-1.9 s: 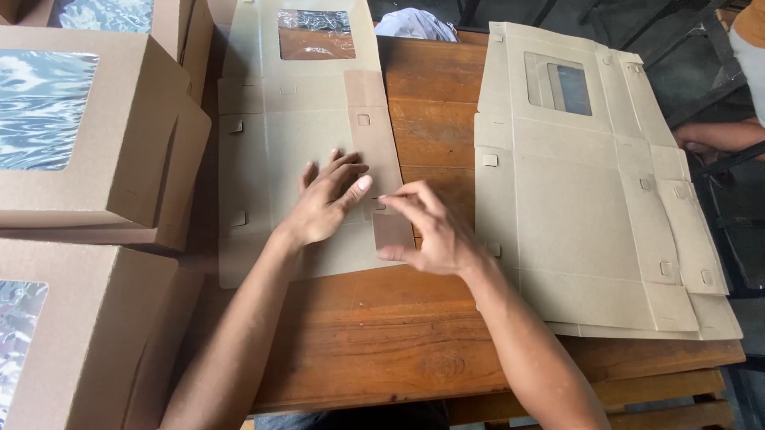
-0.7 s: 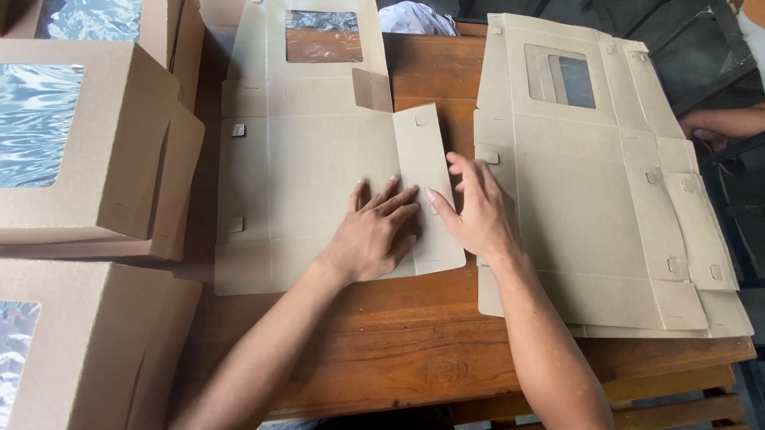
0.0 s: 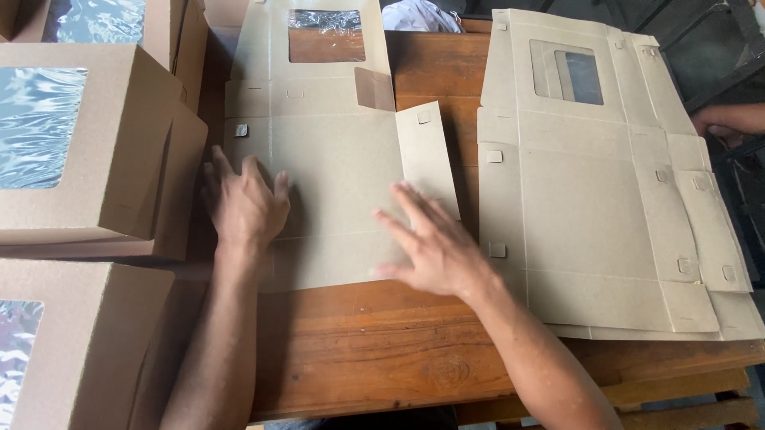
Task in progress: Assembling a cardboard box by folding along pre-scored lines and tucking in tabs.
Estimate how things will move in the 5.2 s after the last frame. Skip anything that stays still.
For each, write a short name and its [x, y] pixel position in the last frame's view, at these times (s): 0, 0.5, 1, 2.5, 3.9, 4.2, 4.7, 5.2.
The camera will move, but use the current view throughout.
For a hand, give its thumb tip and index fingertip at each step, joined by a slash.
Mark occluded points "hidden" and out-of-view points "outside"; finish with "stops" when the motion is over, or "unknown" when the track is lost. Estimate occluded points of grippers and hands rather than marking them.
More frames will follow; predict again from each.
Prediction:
brown cardboard box blank with window: [333, 135] [362, 134] [375, 133] [369, 126] [377, 139] stops
left hand: [287, 178]/[253, 161] [292, 166]/[268, 150] [310, 201]/[295, 170] [290, 173]/[289, 183] [393, 243]/[374, 189] [385, 245]/[370, 189] [351, 245]/[338, 181] [329, 250]/[316, 181]
right hand: [372, 277]/[372, 216] [373, 294]/[371, 241] [381, 285]/[370, 257] [410, 224]/[429, 212] [389, 209]/[387, 186] [380, 229]/[387, 189] [390, 250]/[397, 193] [426, 252]/[430, 188]

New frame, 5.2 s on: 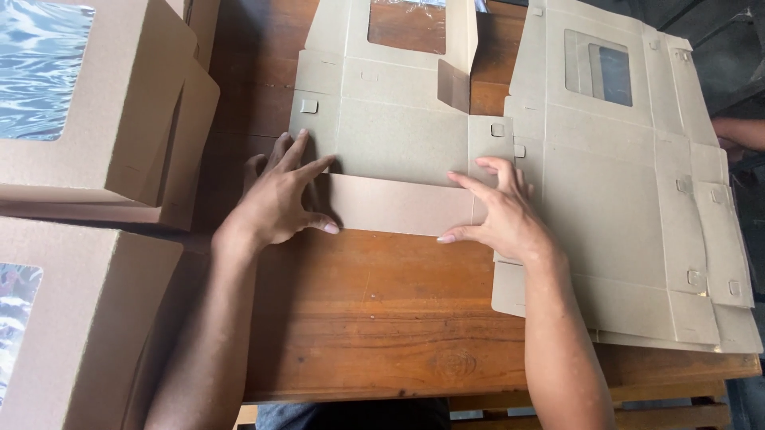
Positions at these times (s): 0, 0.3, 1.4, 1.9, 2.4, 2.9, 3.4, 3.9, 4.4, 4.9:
brown cardboard box blank with window: [403, 119] [402, 119] [403, 128] [401, 128] [402, 127] [407, 122] [419, 110] [399, 113] [404, 110] [406, 112]
left hand: [342, 234]/[333, 160] [336, 234]/[328, 161] [377, 298]/[381, 181] [358, 222]/[337, 151] [320, 178]/[271, 142] [320, 154]/[267, 122] [334, 191]/[281, 99] [329, 195]/[298, 97] [339, 181]/[302, 94] [375, 195]/[323, 115]
right hand: [442, 245]/[451, 178] [447, 245]/[459, 190] [400, 302]/[409, 179] [403, 272]/[419, 174] [472, 206]/[527, 164] [494, 182]/[505, 153] [544, 158]/[566, 132] [457, 251]/[488, 155] [421, 222]/[453, 167] [479, 173]/[464, 177]

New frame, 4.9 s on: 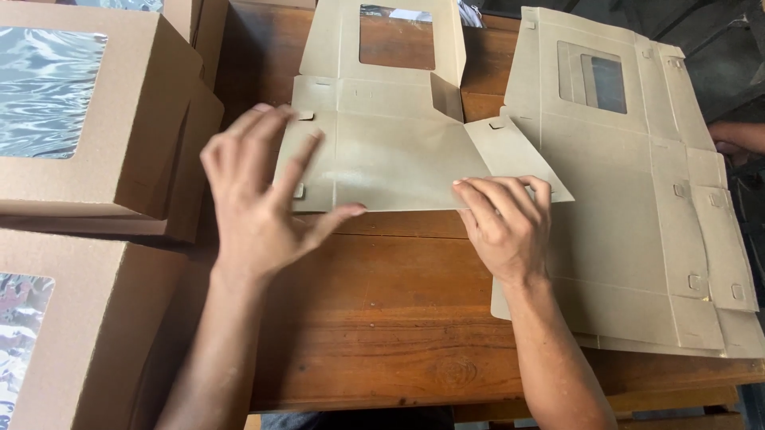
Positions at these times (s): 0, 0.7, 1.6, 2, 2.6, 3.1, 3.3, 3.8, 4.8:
brown cardboard box blank with window: [400, 124] [395, 132] [389, 127] [387, 126] [382, 127] [384, 125] [388, 127] [391, 127] [416, 131]
left hand: [369, 205]/[319, 130] [386, 210]/[397, 197] [393, 213]/[403, 208] [404, 218]/[410, 218] [409, 219]/[409, 222] [387, 207]/[389, 210] [392, 209]/[393, 213] [386, 207]/[393, 205] [376, 204]/[388, 200]
right hand: [473, 182]/[458, 186] [420, 216]/[412, 201] [425, 217]/[418, 199] [431, 219]/[426, 200] [429, 221]/[424, 202] [443, 218]/[436, 198] [437, 218]/[439, 191] [429, 222]/[431, 196] [441, 214]/[436, 193]

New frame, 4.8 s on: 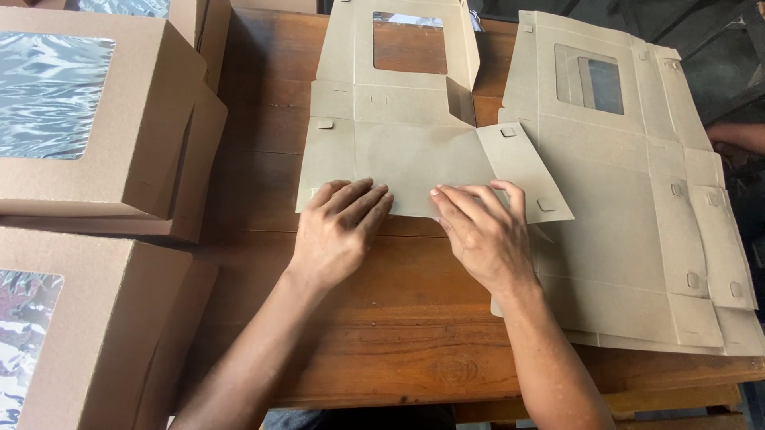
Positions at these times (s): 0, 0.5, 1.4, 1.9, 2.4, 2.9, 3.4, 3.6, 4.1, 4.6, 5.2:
brown cardboard box blank with window: [415, 131] [420, 132] [411, 128] [390, 120] [374, 129] [370, 142] [411, 126] [405, 123] [392, 150] [363, 136] [384, 131]
left hand: [376, 203]/[388, 200] [378, 202]/[388, 205] [372, 194]/[374, 198] [325, 154]/[301, 125] [312, 168]/[245, 149] [335, 161]/[234, 141] [308, 226]/[285, 129] [368, 253]/[316, 128] [429, 261]/[386, 171] [378, 226]/[374, 196] [466, 181]/[465, 162]
right hand: [440, 213]/[435, 193] [437, 212]/[432, 194] [441, 212]/[446, 192] [472, 198]/[470, 190] [429, 224]/[444, 208] [464, 221]/[461, 180] [492, 195]/[505, 167] [495, 201]/[508, 178] [406, 259]/[421, 232] [437, 228]/[444, 176] [419, 232]/[446, 197]

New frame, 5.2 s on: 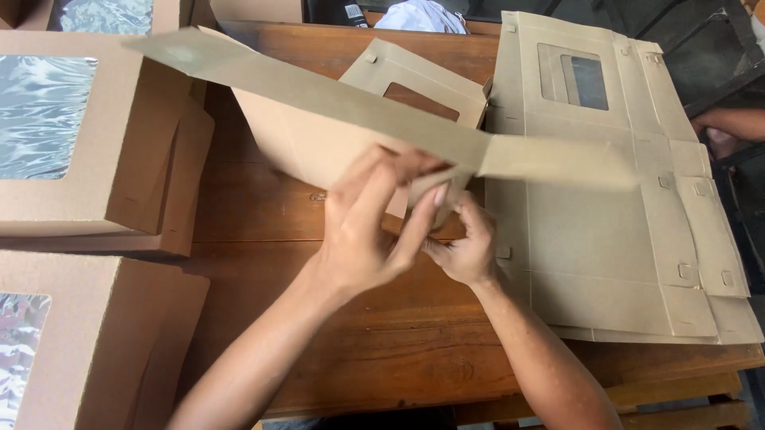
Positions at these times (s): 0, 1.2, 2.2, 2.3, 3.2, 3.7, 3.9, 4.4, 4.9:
brown cardboard box blank with window: [365, 137] [363, 151] [361, 132] [358, 126] [355, 140] [358, 151] [360, 151] [361, 149] [381, 117]
left hand: [443, 185]/[441, 166] [439, 184]/[432, 191] [418, 184]/[413, 189] [427, 181]/[416, 188] [424, 179]/[417, 188] [433, 181]/[422, 203] [441, 186]/[428, 203] [446, 190]/[432, 209] [442, 192]/[427, 201]
right hand: [407, 236]/[433, 199] [423, 231]/[434, 253] [402, 242]/[414, 262] [405, 239]/[417, 260] [395, 248]/[416, 267] [397, 248]/[413, 271] [391, 255]/[416, 273] [387, 257]/[411, 271] [411, 245]/[423, 267]

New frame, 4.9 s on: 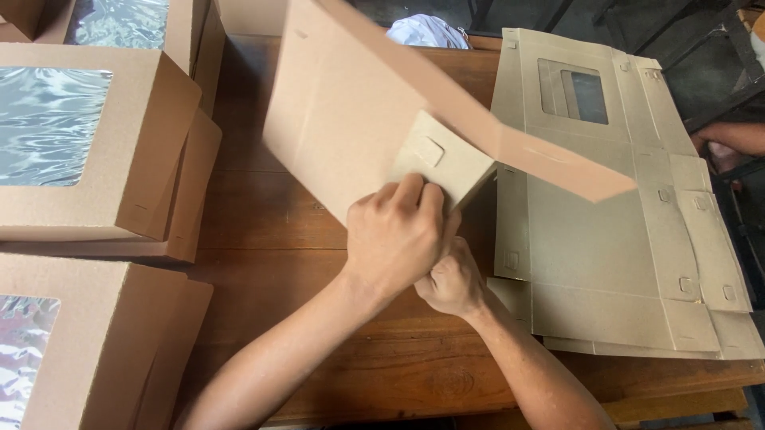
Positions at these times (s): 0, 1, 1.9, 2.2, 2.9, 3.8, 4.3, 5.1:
brown cardboard box blank with window: [382, 131] [389, 132] [399, 127] [381, 132] [381, 147] [371, 158] [370, 168] [379, 141]
left hand: [441, 205]/[426, 214] [419, 224]/[414, 220] [434, 228]/[427, 226] [431, 223]/[427, 221] [433, 231]/[427, 228] [453, 224]/[437, 234] [449, 223]/[437, 238] [460, 195]/[424, 200]
right hand: [411, 257]/[423, 279] [417, 252]/[432, 272] [425, 243]/[439, 270] [421, 246]/[434, 272] [418, 249]/[431, 273] [410, 255]/[423, 276] [408, 256]/[421, 276] [408, 250]/[421, 269]

